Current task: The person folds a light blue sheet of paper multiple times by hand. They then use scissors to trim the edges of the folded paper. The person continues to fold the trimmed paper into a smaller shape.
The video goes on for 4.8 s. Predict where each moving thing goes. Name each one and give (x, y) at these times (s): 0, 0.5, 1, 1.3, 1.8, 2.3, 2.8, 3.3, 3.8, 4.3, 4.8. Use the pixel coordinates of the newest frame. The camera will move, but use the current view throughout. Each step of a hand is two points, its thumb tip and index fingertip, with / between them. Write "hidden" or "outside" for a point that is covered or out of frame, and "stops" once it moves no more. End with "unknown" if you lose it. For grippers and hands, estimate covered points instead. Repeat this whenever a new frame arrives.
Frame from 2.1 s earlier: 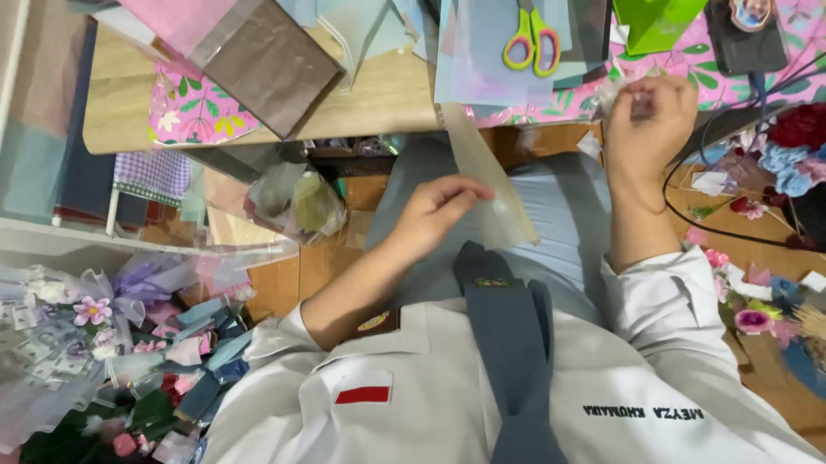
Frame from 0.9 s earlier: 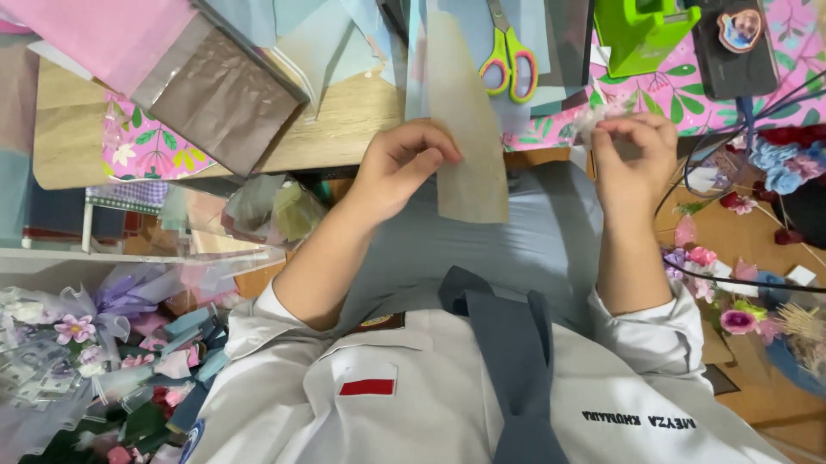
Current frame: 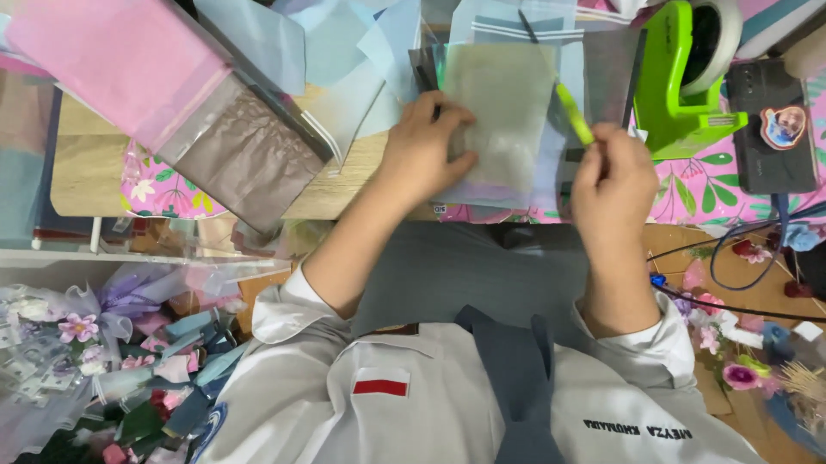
translucent beige paper sheet: (499, 116) (508, 100) (494, 113) (527, 42) stops
green-handled scissors: (561, 88) (586, 68) (527, 107) (530, 106) (610, 48) (521, 97) (486, 99) (504, 58) stops
light blue paper sheet with white stripes: (346, 106) (346, 106) (346, 106) (346, 106) (346, 106) (346, 106) (370, 79) (304, 68) (396, 135) (489, 122) (535, 144)
left hand: (471, 158)/(466, 122) (487, 178)/(486, 131) (493, 177)/(494, 114) (491, 176)/(486, 123) (484, 184)/(491, 117) (501, 165)/(489, 113) (322, 71)/(329, 106) (242, 79)/(157, 20) (275, 140)/(253, 43) (359, 126)/(314, 63) (396, 123)/(371, 58)
right hand: (599, 146)/(592, 134) (675, 134)/(669, 128) (534, 151)/(551, 124) (575, 135)/(573, 115) (614, 113)/(624, 66) (541, 144)/(541, 124) (505, 156)/(517, 131) (502, 163)/(515, 137) (504, 145)/(508, 90) (627, 129)/(649, 108) (688, 140)/(693, 131)

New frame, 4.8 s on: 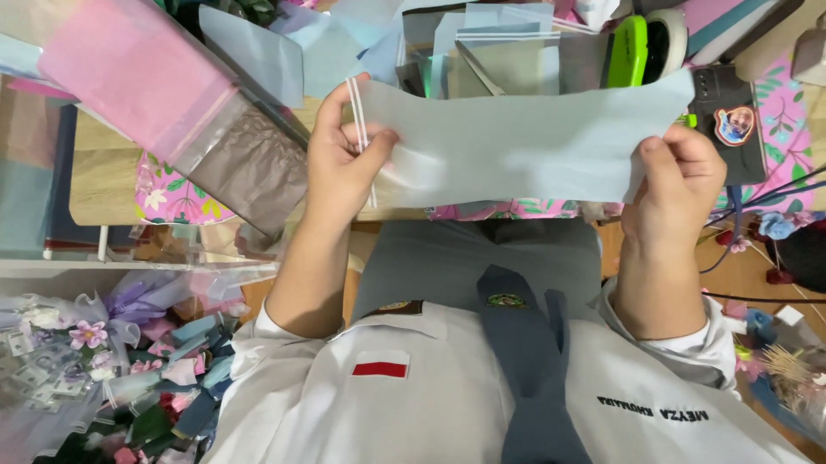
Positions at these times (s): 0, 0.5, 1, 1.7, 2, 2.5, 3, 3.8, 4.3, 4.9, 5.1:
light blue paper sheet with white stripes: (516, 147) (514, 135) (492, 141) (482, 126) (481, 117) (499, 103) (529, 158) (522, 181) (495, 204) (493, 223) (495, 225)
left hand: (389, 133)/(366, 78) (394, 115)/(349, 63) (559, 147)/(558, 127) (553, 130)/(558, 132) (551, 132)/(554, 133) (545, 129)/(544, 136) (547, 122)/(543, 55) (524, 132)/(526, 137) (526, 146)/(535, 142) (523, 154)/(505, 163) (522, 157)/(518, 160)
right hand: (646, 141)/(650, 133) (646, 136)/(640, 143) (597, 149)/(596, 138) (576, 156)/(575, 146) (575, 157)/(573, 151) (569, 161)/(574, 161) (605, 151)/(599, 153) (568, 135)/(565, 138) (554, 138)/(548, 148) (550, 165)/(543, 164) (544, 167)/(535, 165)

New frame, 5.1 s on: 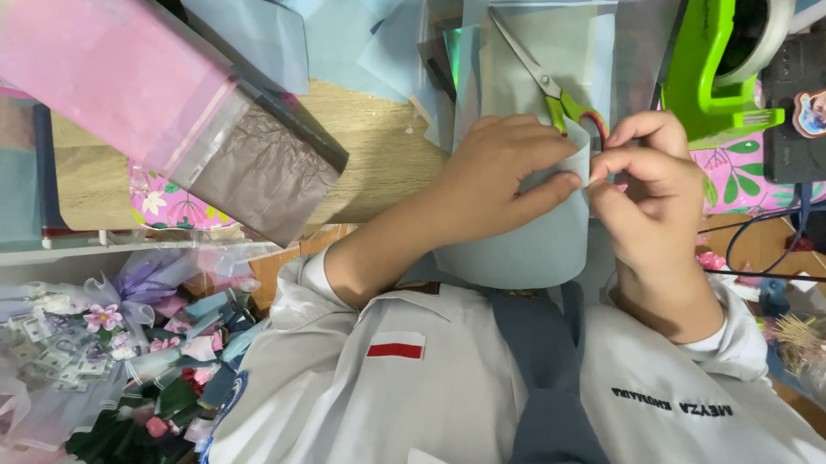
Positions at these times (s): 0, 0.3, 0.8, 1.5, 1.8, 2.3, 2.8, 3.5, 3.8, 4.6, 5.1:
light blue paper sheet with white stripes: (529, 235) (531, 235) (549, 214) (560, 202) (556, 204) (542, 199) (532, 185) (529, 184) (530, 200) (551, 118) (584, 116)
left hand: (577, 176)/(567, 172) (574, 180)/(546, 184) (564, 164)/(573, 157) (558, 154)/(570, 175) (558, 171)/(581, 128) (548, 168)/(539, 176) (553, 178)/(566, 165) (536, 167)/(502, 173) (539, 167)/(530, 171) (590, 140)/(598, 166) (689, 133)/(692, 128)
right hand: (595, 177)/(586, 177) (586, 181)/(580, 180) (608, 165)/(616, 161) (584, 154)/(609, 139) (579, 168)/(612, 146) (578, 170)/(576, 175) (583, 163)/(579, 175) (590, 175)/(587, 178) (601, 170)/(630, 146) (648, 144)/(647, 137) (682, 151)/(669, 137)

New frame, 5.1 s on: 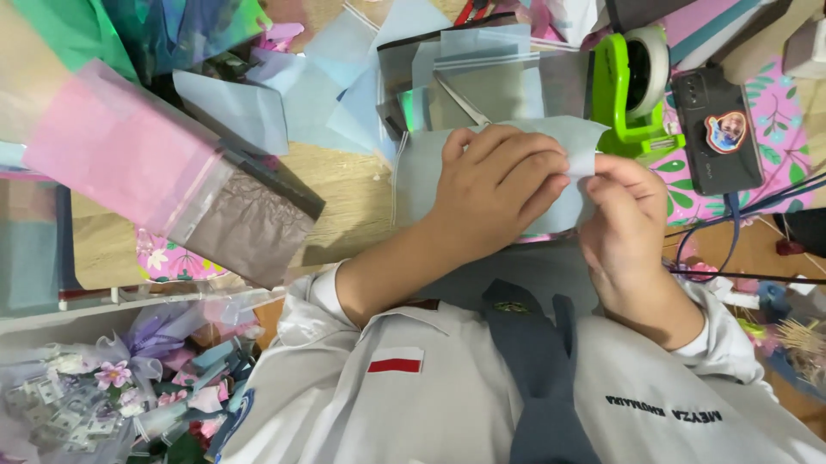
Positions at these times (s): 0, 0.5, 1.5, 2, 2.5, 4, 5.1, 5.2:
light blue paper sheet with white stripes: (497, 161) (506, 165) (533, 115) (539, 111) (518, 132) (503, 190) (417, 177) (411, 175)
left hand: (561, 172)/(565, 168) (564, 185)/(561, 185) (537, 167)/(537, 172) (511, 173)/(508, 188) (507, 177)/(508, 186) (449, 152)/(452, 159) (507, 211)/(501, 192) (500, 199)/(498, 190)
right hand: (590, 181)/(577, 170) (590, 178)/(583, 168) (562, 181)/(559, 172) (543, 182)/(545, 183) (540, 191)/(540, 194) (605, 187)/(602, 177) (527, 209)/(531, 214) (567, 202)/(567, 212)

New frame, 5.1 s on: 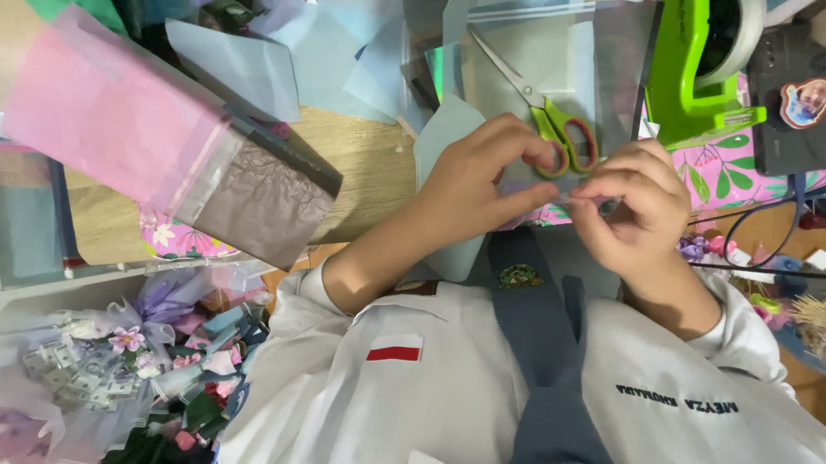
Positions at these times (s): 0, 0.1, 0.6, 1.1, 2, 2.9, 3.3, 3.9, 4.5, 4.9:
light blue paper sheet with white stripes: (449, 148) (443, 145) (498, 139) (568, 169) (554, 177) (579, 282) (617, 244) (627, 227) (632, 228) (652, 217)
left hand: (553, 190)/(549, 168) (546, 175)/(545, 166) (580, 189)/(583, 181) (631, 230)/(634, 225) (609, 235)/(606, 233) (593, 348)/(592, 309) (528, 278)/(534, 231) (502, 251)/(501, 251) (500, 251)/(493, 257) (478, 253)/(478, 256)
right hand: (574, 187)/(579, 193) (622, 180)/(620, 192) (677, 190)/(683, 209) (643, 226)/(648, 208) (646, 221)/(665, 208) (601, 242)/(620, 204) (696, 228)/(730, 202) (723, 238)/(738, 219) (750, 231)/(765, 216) (787, 214)/(805, 214)

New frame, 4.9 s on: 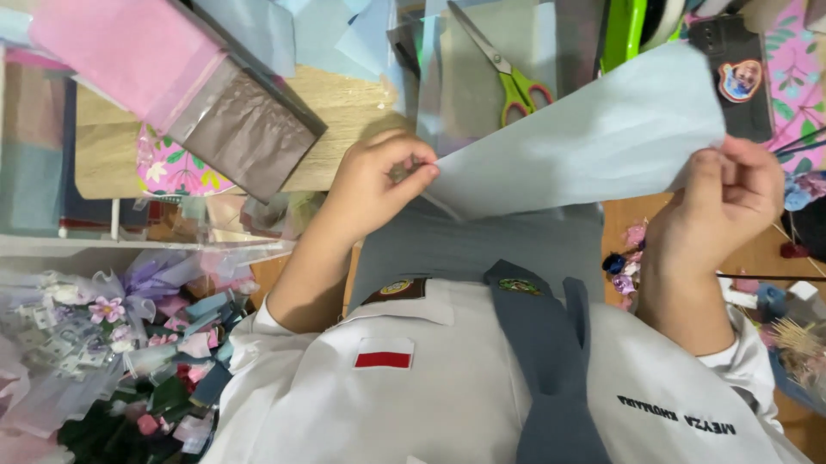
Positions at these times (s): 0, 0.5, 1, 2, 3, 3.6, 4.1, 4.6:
light blue paper sheet with white stripes: (587, 142) (578, 151) (579, 142) (588, 123) (535, 90) (555, 82) (461, 64) (462, 60)
left hand: (432, 167)/(432, 168) (417, 158)/(435, 142) (437, 153)/(441, 157) (457, 98)/(451, 75) (384, 76)/(383, 11) (422, 87)/(385, 21) (437, 94)/(395, 17) (424, 120)/(442, 79)
right hand: (711, 154)/(724, 149) (725, 149)/(736, 140) (710, 147)/(728, 138) (700, 143)/(715, 139) (627, 174)/(682, 157) (653, 162)/(705, 141) (513, 159)/(558, 99) (521, 147)/(523, 120)

